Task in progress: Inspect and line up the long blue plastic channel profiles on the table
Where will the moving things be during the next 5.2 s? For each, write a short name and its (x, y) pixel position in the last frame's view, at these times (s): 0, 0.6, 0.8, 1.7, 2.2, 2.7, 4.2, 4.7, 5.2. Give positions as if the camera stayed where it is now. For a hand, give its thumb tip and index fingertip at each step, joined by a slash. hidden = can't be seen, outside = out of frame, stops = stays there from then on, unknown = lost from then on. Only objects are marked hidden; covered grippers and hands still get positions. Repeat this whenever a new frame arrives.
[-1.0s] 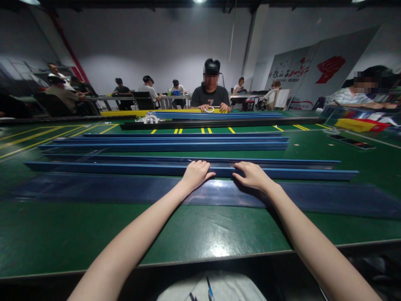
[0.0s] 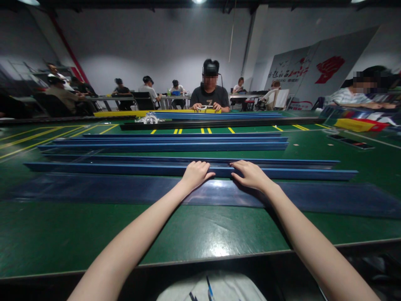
long blue plastic channel profile: (193, 169) (193, 169) (193, 169) (193, 169) (193, 169) (193, 169) (198, 168) (206, 170) (206, 169)
right hand: (233, 174)/(229, 166) (233, 173)/(229, 166) (232, 173)/(229, 166) (232, 173)/(230, 167) (232, 173)/(231, 169) (233, 173)/(232, 169) (237, 170)/(240, 172) (247, 170)/(249, 173) (228, 172)/(229, 169)

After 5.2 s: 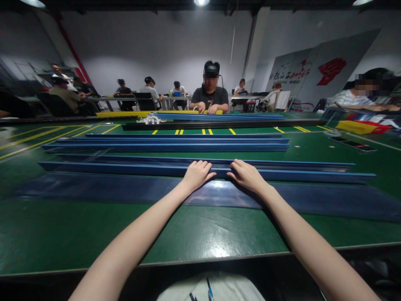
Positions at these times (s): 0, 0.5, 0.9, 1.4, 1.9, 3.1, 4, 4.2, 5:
long blue plastic channel profile: (207, 170) (207, 169) (217, 170) (218, 169) (218, 169) (214, 169) stops
right hand: (228, 173)/(230, 170) (229, 172)/(230, 171) (241, 172)/(242, 172) (242, 172)/(243, 172) (236, 173)/(240, 173) (235, 173)/(238, 174) stops

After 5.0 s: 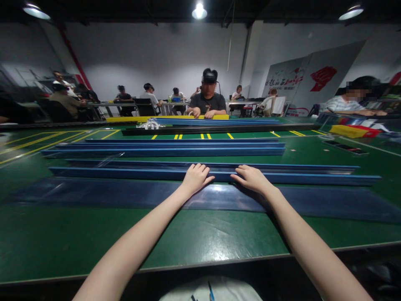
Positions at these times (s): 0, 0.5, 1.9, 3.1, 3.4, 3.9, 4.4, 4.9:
long blue plastic channel profile: (213, 173) (214, 174) (214, 173) (219, 174) (227, 174) (225, 174) stops
right hand: (232, 175)/(236, 177) (231, 175)/(236, 177) (230, 176)/(235, 177) (235, 175)/(239, 179) (241, 175)/(246, 180) (237, 176)/(242, 178) (231, 177)/(233, 177) unknown

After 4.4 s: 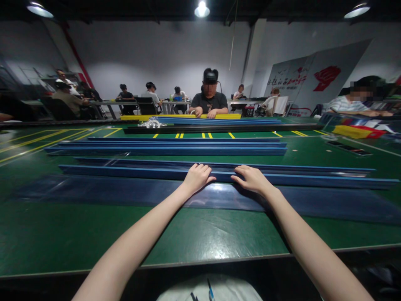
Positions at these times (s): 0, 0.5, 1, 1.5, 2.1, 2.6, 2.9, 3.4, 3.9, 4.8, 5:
left hand: (215, 179)/(208, 175) (215, 179)/(208, 175) (215, 179)/(208, 175) (215, 179)/(208, 175) (215, 179)/(208, 175) (215, 179)/(209, 174) (215, 179)/(209, 173) (215, 179)/(206, 174) (213, 173)/(205, 174) (206, 171)/(202, 173) (208, 174)/(201, 173)

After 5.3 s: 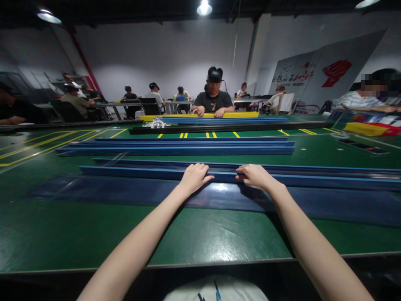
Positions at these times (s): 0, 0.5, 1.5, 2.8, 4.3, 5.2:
long blue plastic channel profile: (251, 175) (250, 175) (245, 174) (240, 174) (247, 175) (248, 175)
right hand: (237, 176)/(240, 180) (239, 176)/(240, 177) (242, 177)/(247, 176) (232, 179)/(229, 172) (229, 177)/(231, 175) (226, 176)/(227, 177)

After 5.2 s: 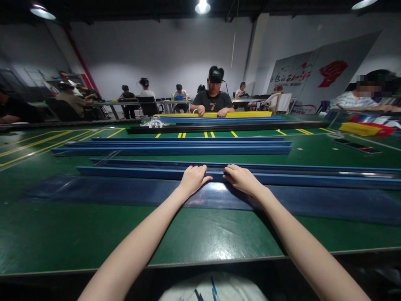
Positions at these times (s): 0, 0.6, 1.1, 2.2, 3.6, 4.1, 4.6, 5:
long blue plastic channel profile: (246, 175) (247, 175) (247, 175) (262, 174) stops
long translucent plastic cover strip: (206, 195) (206, 195) (206, 195) (206, 195) (207, 196) (206, 199) (203, 201) (205, 203)
left hand: (212, 178)/(204, 172) (211, 178)/(204, 172) (212, 178)/(205, 173) (211, 178)/(203, 174) (222, 212)/(222, 188) (225, 215)/(223, 190) (222, 220)/(223, 191) (226, 221)/(224, 191)
right hand: (225, 176)/(225, 177) (225, 176)/(226, 177) (223, 176)/(224, 176) (240, 175)/(242, 177) stops

